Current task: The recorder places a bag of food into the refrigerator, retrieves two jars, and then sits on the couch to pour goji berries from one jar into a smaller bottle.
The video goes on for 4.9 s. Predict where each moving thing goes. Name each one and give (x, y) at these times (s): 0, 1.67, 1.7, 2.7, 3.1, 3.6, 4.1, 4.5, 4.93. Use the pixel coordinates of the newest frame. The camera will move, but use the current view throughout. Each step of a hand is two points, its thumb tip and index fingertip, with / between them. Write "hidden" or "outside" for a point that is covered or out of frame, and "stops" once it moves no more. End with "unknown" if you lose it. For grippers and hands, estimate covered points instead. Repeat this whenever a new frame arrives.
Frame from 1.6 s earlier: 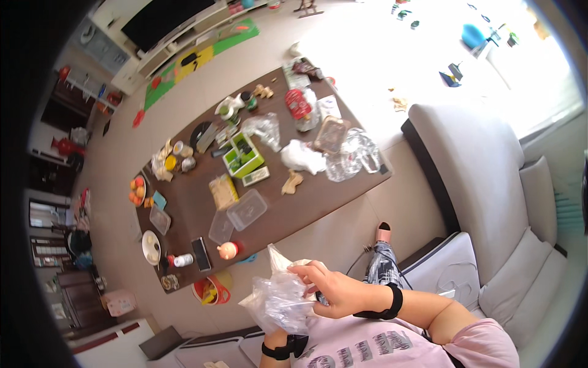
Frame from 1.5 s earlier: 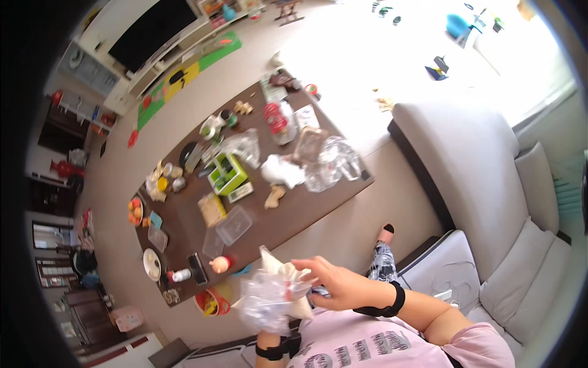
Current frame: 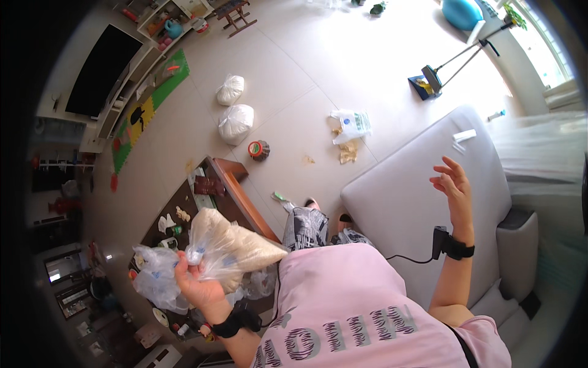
clear plastic bag of grain: (213, 255) outside outside (491, 5) (519, 27) (537, 54) (549, 75) (551, 73) (552, 78)
left hand: (179, 257)/(178, 250) outside outside (489, 3)/(494, 5) (520, 25)/(520, 26) (539, 56)/(538, 57) (551, 77)/(549, 76) (553, 76)/(551, 75) (552, 77)/(553, 79)
right hand: (444, 173)/(443, 158) (434, 20)/(436, 26) (436, 21)/(438, 27) (500, 58)/(500, 66) (531, 88)/(528, 87) (554, 109)/(555, 115) (575, 155)/(577, 167) (580, 163)/(579, 170) (583, 159)/(580, 161)

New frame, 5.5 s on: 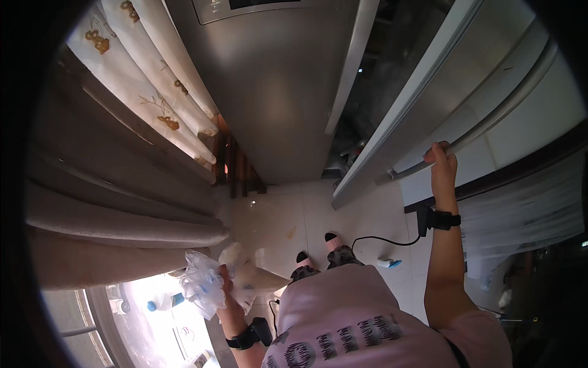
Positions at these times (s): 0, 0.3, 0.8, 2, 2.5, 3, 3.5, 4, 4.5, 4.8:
clear plastic bag of grain: (228, 279) (245, 252) (297, 219) (374, 162) (379, 156) (384, 138) (363, 105) (345, 100) stops
steel refrigerator door with hatch panel: (450, 106) (493, 143) (489, 154) (464, 162) stops
left hand: (223, 278)/(221, 269) (244, 247)/(240, 240) (297, 210)/(287, 200) (385, 170)/(390, 155) (394, 164)/(400, 142) (394, 145)/(391, 116) (337, 184)/(330, 164) (334, 186)/(329, 176) (333, 191)/(328, 184) (328, 194)/(325, 187)
right hand: (435, 143)/(432, 154) (466, 196)/(466, 195) (493, 223)/(491, 219) (367, 179)/(371, 158) (358, 170)/(361, 155) (366, 151)/(369, 146) (367, 97)/(365, 99) (347, 100)/(350, 95) (354, 95)/(357, 91) (360, 104)/(358, 101)

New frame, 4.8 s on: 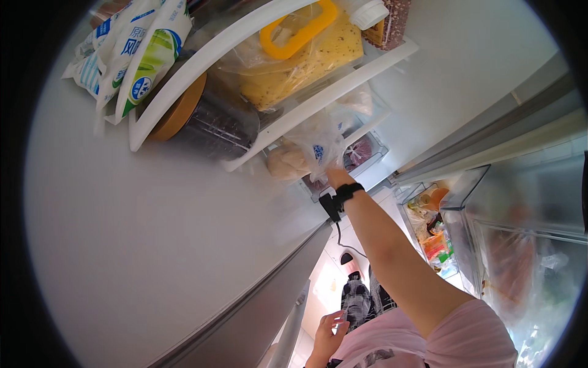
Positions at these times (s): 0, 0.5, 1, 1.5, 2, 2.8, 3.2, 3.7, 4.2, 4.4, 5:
clear plastic bag of grain: (303, 153) (302, 156) (307, 155) (291, 155) (297, 153) (303, 141) (303, 141) (303, 141) hidden hidden hidden
steel refrigerator door with hatch panel: (522, 244) (522, 244) (522, 244) (522, 244) (522, 244) (522, 244) (557, 232) (557, 245) (529, 219) (460, 150) (431, 128)
right hand: (327, 153)/(321, 144) (335, 129)/(340, 118) (357, 132)/(354, 132) (287, 127)/(289, 115) (297, 183)/(314, 152) (494, 301)/(492, 293) (558, 280)/(556, 256) (533, 316)/(532, 286) (480, 332)/(467, 322) (469, 334)/(458, 327) (482, 343)/(472, 335)

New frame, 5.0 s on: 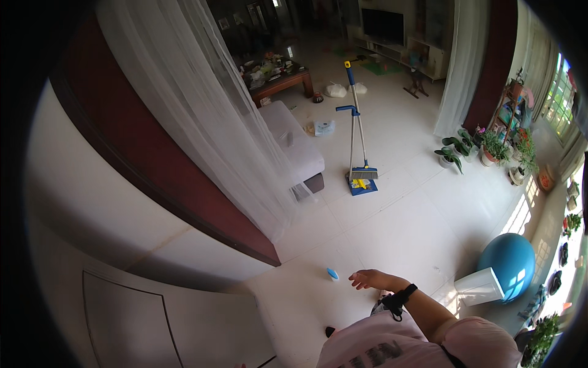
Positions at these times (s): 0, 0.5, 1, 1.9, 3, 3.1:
left hand: (246, 359)/(236, 357) (370, 276)/(360, 270) (397, 198)/(391, 204) (410, 131)/(406, 137) (367, 86)/(366, 91) (364, 81)/(364, 86)
right hand: (354, 275)/(351, 281) (442, 228)/(440, 234) (423, 205)/(419, 212) (432, 128)/(432, 135) (383, 84)/(384, 87) (379, 78)/(380, 82)

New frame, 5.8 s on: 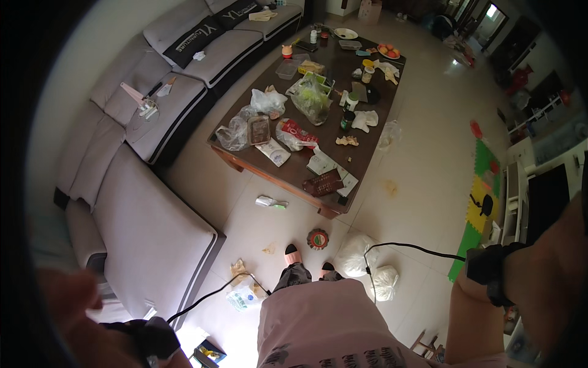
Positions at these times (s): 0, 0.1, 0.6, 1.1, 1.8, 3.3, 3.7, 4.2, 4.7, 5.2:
white bottle with green label: (350, 103) (350, 103) (350, 103) (350, 103) (354, 104) (335, 207) (328, 215) (339, 195) (322, 190) (322, 189)
green screw cap: (353, 96) (353, 96) (353, 96) (353, 96) (361, 101) (343, 185) (355, 150) (354, 151) (367, 147) (366, 149)
left hand: outside/(43, 246) (150, 264)/(109, 198) (229, 200)/(228, 184) (290, 217)/(287, 213) (346, 216)/(338, 213) (355, 221)/(335, 192) (324, 240)/(355, 199) (353, 216)/(347, 171) (344, 202)/(320, 158) (348, 207)/(324, 161)

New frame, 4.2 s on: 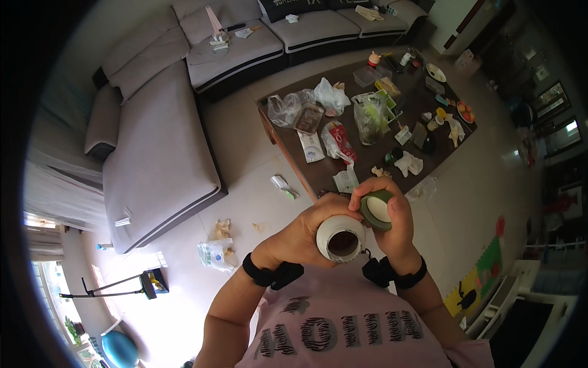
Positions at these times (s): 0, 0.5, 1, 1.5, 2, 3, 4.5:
white bottle with green label: (339, 239) (326, 228) (326, 229) (315, 228) (332, 233) (342, 271) outside
green screw cap: (378, 210) (392, 212) (389, 212) (385, 209) (359, 220) (345, 243) outside
left hand: (342, 259)/(361, 218) (341, 244)/(343, 195) (342, 252)/(344, 202) (338, 249)/(332, 196) (342, 258)/(349, 207) (361, 273)/(353, 239) outside/(147, 362)
right hand: (397, 197)/(359, 193) (420, 193)/(375, 186) (416, 197)/(375, 189) (408, 201)/(375, 179) (360, 239)/(357, 189) (361, 242)/(334, 236) outside

